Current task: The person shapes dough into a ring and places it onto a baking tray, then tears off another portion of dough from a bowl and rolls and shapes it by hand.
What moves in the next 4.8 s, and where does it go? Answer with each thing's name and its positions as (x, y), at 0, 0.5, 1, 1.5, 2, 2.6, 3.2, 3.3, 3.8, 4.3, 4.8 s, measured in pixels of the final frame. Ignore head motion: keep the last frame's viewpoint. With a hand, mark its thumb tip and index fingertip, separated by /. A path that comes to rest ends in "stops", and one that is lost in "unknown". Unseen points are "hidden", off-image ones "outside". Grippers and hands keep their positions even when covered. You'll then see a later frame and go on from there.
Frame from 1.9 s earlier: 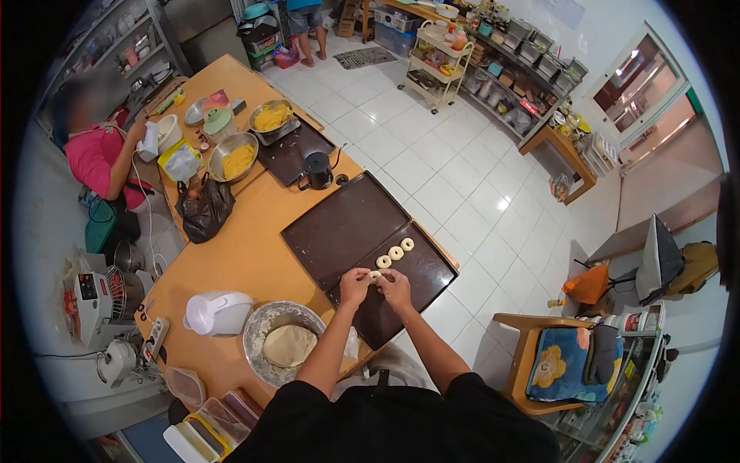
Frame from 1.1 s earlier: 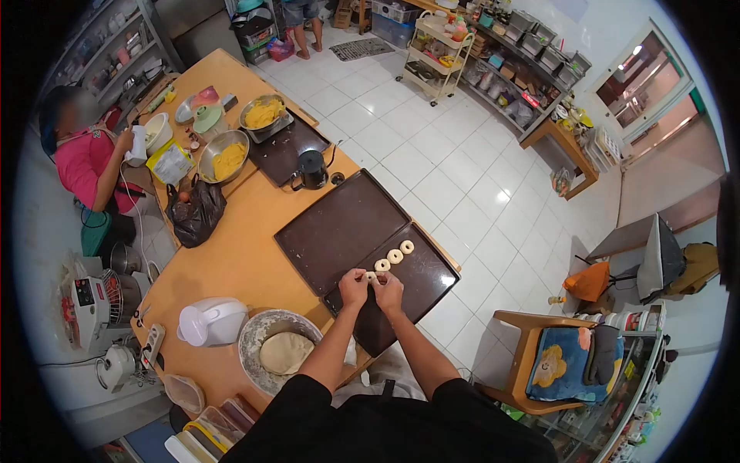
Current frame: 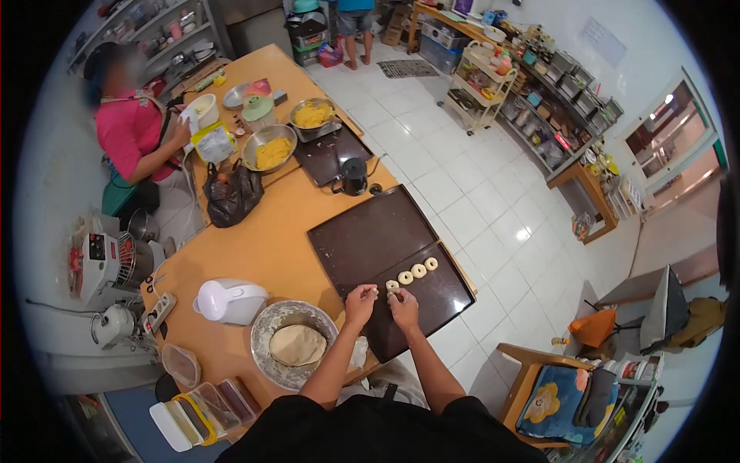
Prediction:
left hand: (373, 288)/(374, 284) (348, 302)/(351, 299) (305, 325)/(306, 320) (282, 347)/(281, 342) (295, 357)/(285, 350) (307, 354)/(296, 335) (309, 349)/(295, 331) (309, 348)/(296, 332) (309, 347)/(299, 332) (316, 354)/(302, 331) (315, 348)/(302, 331)
right hand: (391, 291)/(392, 288) (371, 300)/(368, 298) (334, 315)/(331, 313) (302, 334)/(301, 332) (301, 352)/(300, 342) (314, 353)/(307, 340) (314, 342)/(315, 337) (314, 345)/(314, 339) (318, 359)/(318, 350) (322, 341)/(316, 329) (316, 351)/(322, 342)

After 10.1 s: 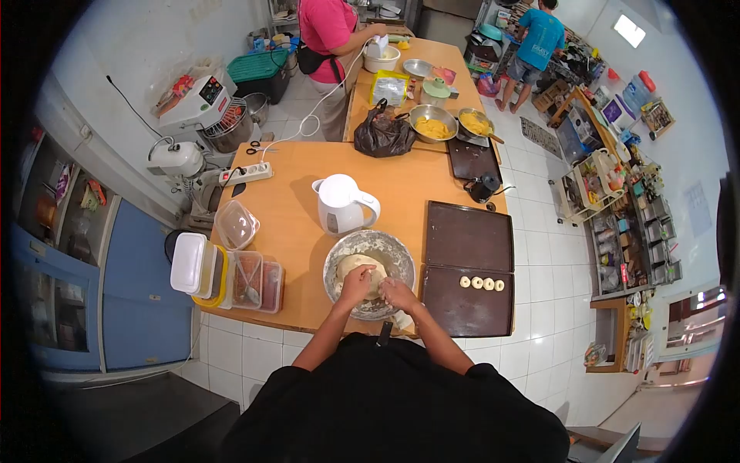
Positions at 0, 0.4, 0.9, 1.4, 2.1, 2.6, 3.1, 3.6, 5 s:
left hand: (368, 271)/(374, 263) (373, 270)/(379, 266) (360, 260)/(373, 265) (356, 260)/(370, 265) stops
right hand: (377, 281)/(377, 289) (379, 282)/(381, 287) (375, 280)/(381, 278) (383, 271)/(379, 276) (379, 269)/(382, 260) (381, 264)/(381, 264) (379, 263)/(378, 265) (372, 270)/(373, 265) (375, 269)/(374, 266)

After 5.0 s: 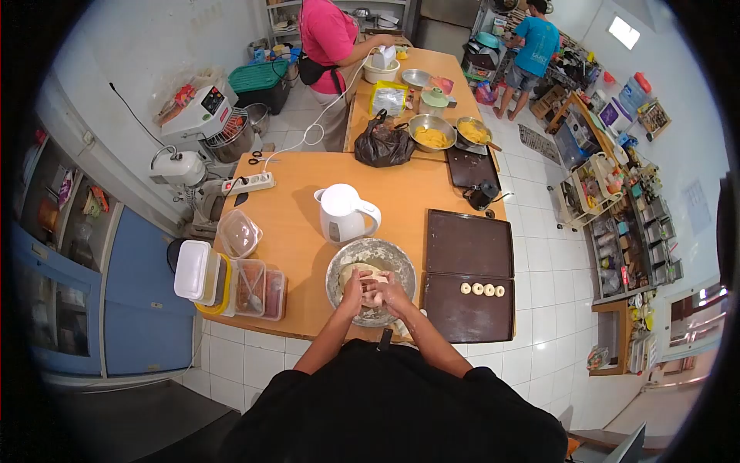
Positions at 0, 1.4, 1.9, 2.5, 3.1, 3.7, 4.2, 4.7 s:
small piece of dough: (375, 279) (361, 292) (368, 286) (375, 278) (368, 277) (371, 274) (370, 275) hidden
left hand: (354, 265)/(371, 270) (353, 268)/(358, 272) (359, 274)/(363, 275) (369, 273)/(370, 271) (358, 264)/(364, 261) (360, 259)/(382, 250) (362, 263)/(388, 251) (343, 254)/(367, 243)
right hand: (377, 276)/(375, 273) (360, 301)/(365, 292) (374, 276)/(375, 281) (378, 274)/(379, 272) (370, 278)/(368, 278) (371, 262)/(378, 241) (362, 270)/(374, 240) (367, 276)/(372, 249)

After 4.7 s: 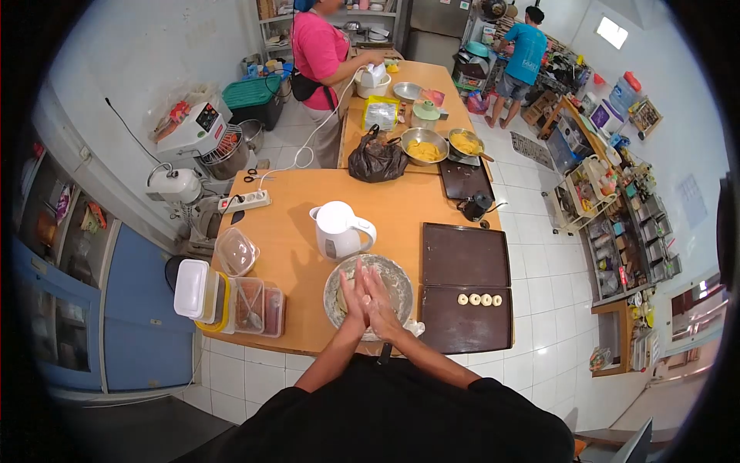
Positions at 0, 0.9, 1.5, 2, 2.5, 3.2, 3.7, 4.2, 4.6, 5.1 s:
left hand: (340, 272)/(363, 259) (350, 269)/(367, 254) (360, 287)/(377, 271) (353, 279)/(368, 264) (345, 272)/(366, 259) (357, 273)/(372, 258) (355, 275)/(376, 265) (355, 275)/(374, 263) (353, 269)/(377, 258) (359, 282)/(379, 269)
right hand: (364, 293)/(368, 266) (370, 283)/(370, 261) (371, 279)/(373, 259) (366, 284)/(371, 265) (372, 280)/(371, 266) (379, 275)/(382, 260) (376, 279)/(375, 268) (379, 277)/(383, 266) (372, 281)/(378, 263) (370, 276)/(378, 260)

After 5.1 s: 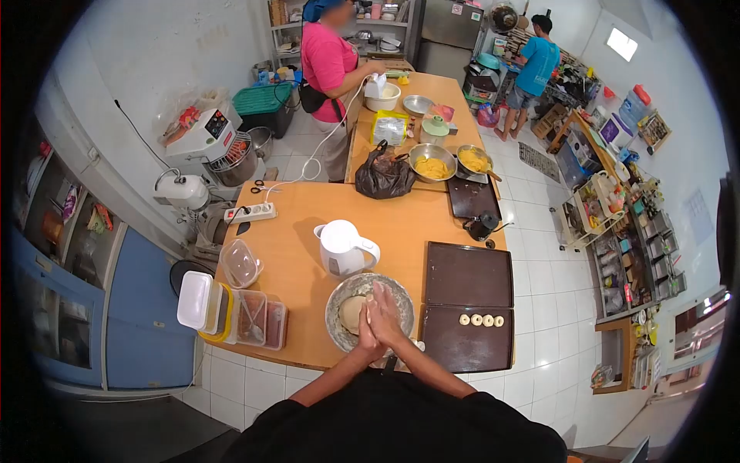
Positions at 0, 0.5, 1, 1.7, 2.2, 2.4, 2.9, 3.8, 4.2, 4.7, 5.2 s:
small piece of dough: (368, 305) (361, 305) (361, 305) (356, 304) (361, 310) (355, 310) (360, 313) (371, 325) (374, 329) (374, 322) (370, 324)
left hand: (360, 303)/(381, 290) (353, 297)/(375, 285) (349, 295)/(373, 286) (345, 291)/(367, 283) (339, 296)/(368, 288) (343, 301)/(370, 295) (334, 300)/(361, 290) (346, 306)/(367, 290) (355, 311)/(371, 292) (353, 311)/(370, 297) (348, 319)/(362, 298)

